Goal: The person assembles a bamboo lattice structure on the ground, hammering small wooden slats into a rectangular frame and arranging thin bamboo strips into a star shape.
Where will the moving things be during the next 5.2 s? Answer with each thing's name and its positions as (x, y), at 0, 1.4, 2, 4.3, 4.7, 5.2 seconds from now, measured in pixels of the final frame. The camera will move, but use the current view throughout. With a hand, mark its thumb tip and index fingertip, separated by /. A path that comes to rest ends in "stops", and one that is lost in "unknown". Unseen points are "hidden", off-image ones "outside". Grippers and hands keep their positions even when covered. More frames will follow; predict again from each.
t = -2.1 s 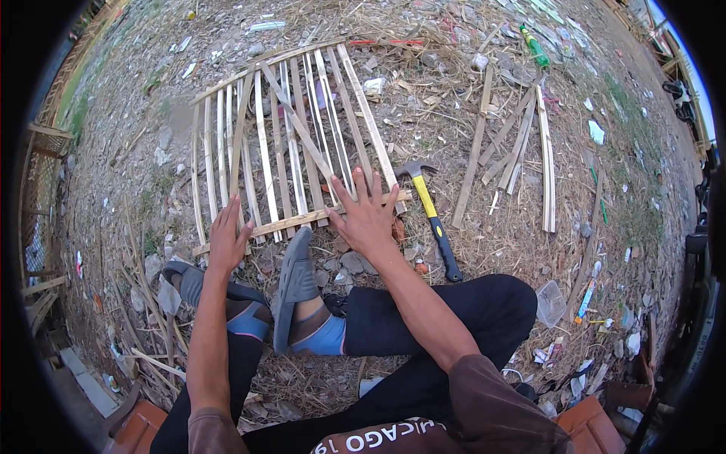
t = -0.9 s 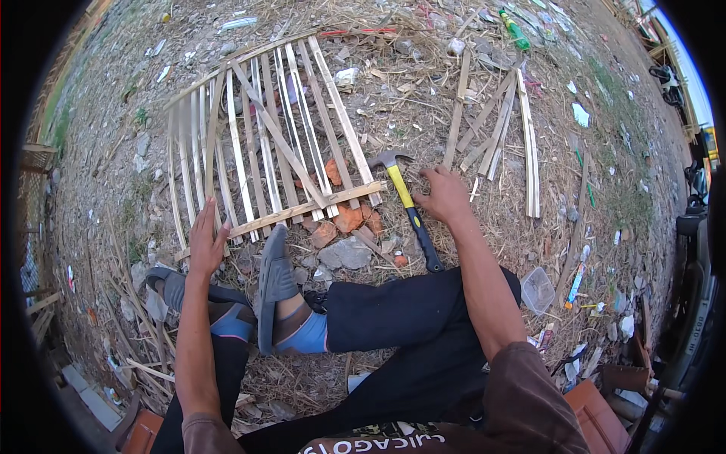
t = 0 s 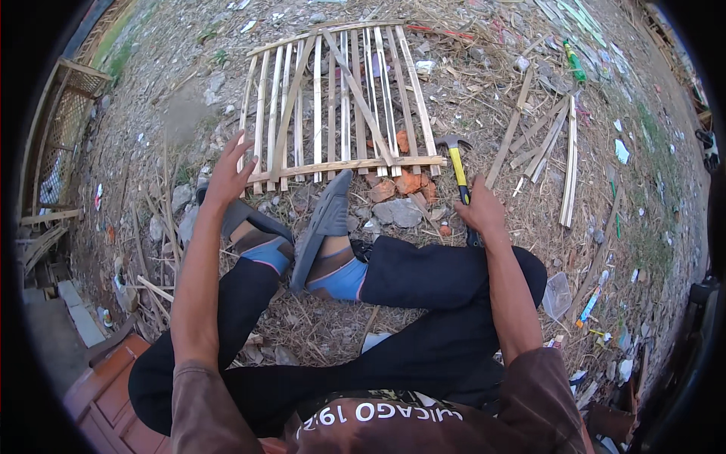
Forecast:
yellow and black claw hammer: (463, 187) (491, 162) (446, 197) (408, 233) (408, 235) (407, 228)
left hand: (253, 160)/(251, 141) (64, 242)/(60, 213) (204, 225)/(209, 194) (250, 257)/(260, 233) (246, 292)/(253, 275) (275, 267)/(291, 238)
right hand: (458, 205)/(477, 180) (506, 176)/(508, 163) (465, 197)/(462, 186) (428, 244)/(427, 227) (426, 246)/(426, 230) (431, 238)/(431, 225)

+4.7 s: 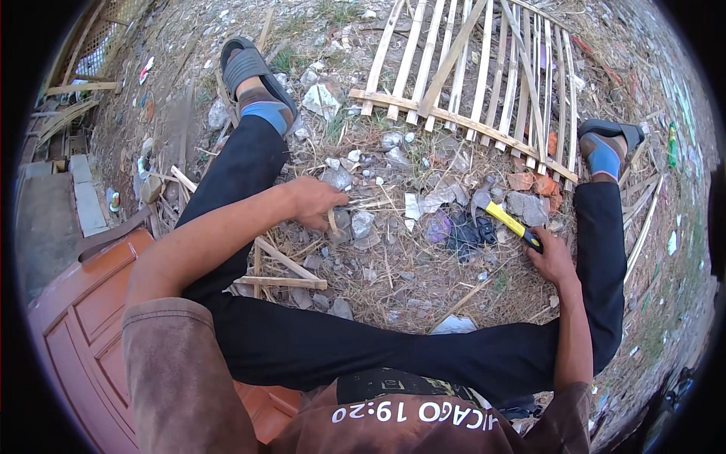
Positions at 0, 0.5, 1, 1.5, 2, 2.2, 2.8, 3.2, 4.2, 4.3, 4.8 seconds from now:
bamboo lattice frame: (479, 68) (479, 68) (479, 68) (479, 68) (479, 68) (479, 68) (490, 33) (493, 28) (499, 26) (497, 27) (503, 33)
yellow and black claw hammer: (522, 232) (527, 226) (510, 245) stops
orange brick fragment: (551, 144) (551, 144) (551, 144) (551, 144) (551, 144) (551, 144) (551, 144) (551, 144) (551, 144) (551, 144) (528, 129)
left hand: (317, 224)/(331, 207) (375, 210)/(409, 185) (421, 163)/(437, 134) (405, 143)/(414, 98) (414, 134)/(418, 96) (416, 133)/(419, 99) (410, 64)/(431, 26) (411, 37)/(433, 9) (507, 168)/(525, 149) (531, 163)/(546, 139) (531, 141)/(532, 119)
right hand: (529, 248)/(532, 232) (537, 243)/(542, 231) (532, 182)/(543, 154) (512, 164)/(525, 128) (511, 163)/(525, 140) (510, 164)/(526, 145) (550, 121)/(563, 105) (554, 108)/(568, 92) (566, 95)/(563, 73) (564, 98)/(561, 77) (561, 103)/(562, 84)

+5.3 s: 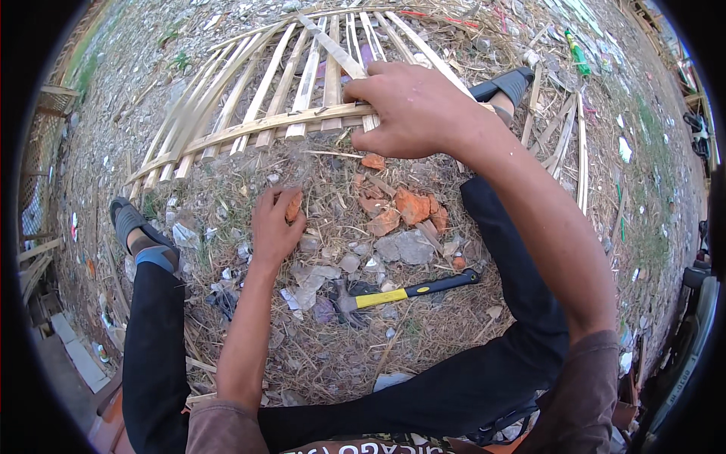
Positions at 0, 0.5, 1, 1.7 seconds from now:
orange brick fragment: (294, 205) (312, 166) (426, 180) (414, 178)
left hand: (296, 212)/(294, 186) (320, 176)/(315, 149) (415, 195)/(421, 174) (309, 236)/(300, 212)
right hand: (362, 130)/(371, 105) (370, 132)/(367, 100) (368, 131)/(372, 104) (379, 147)/(369, 105)

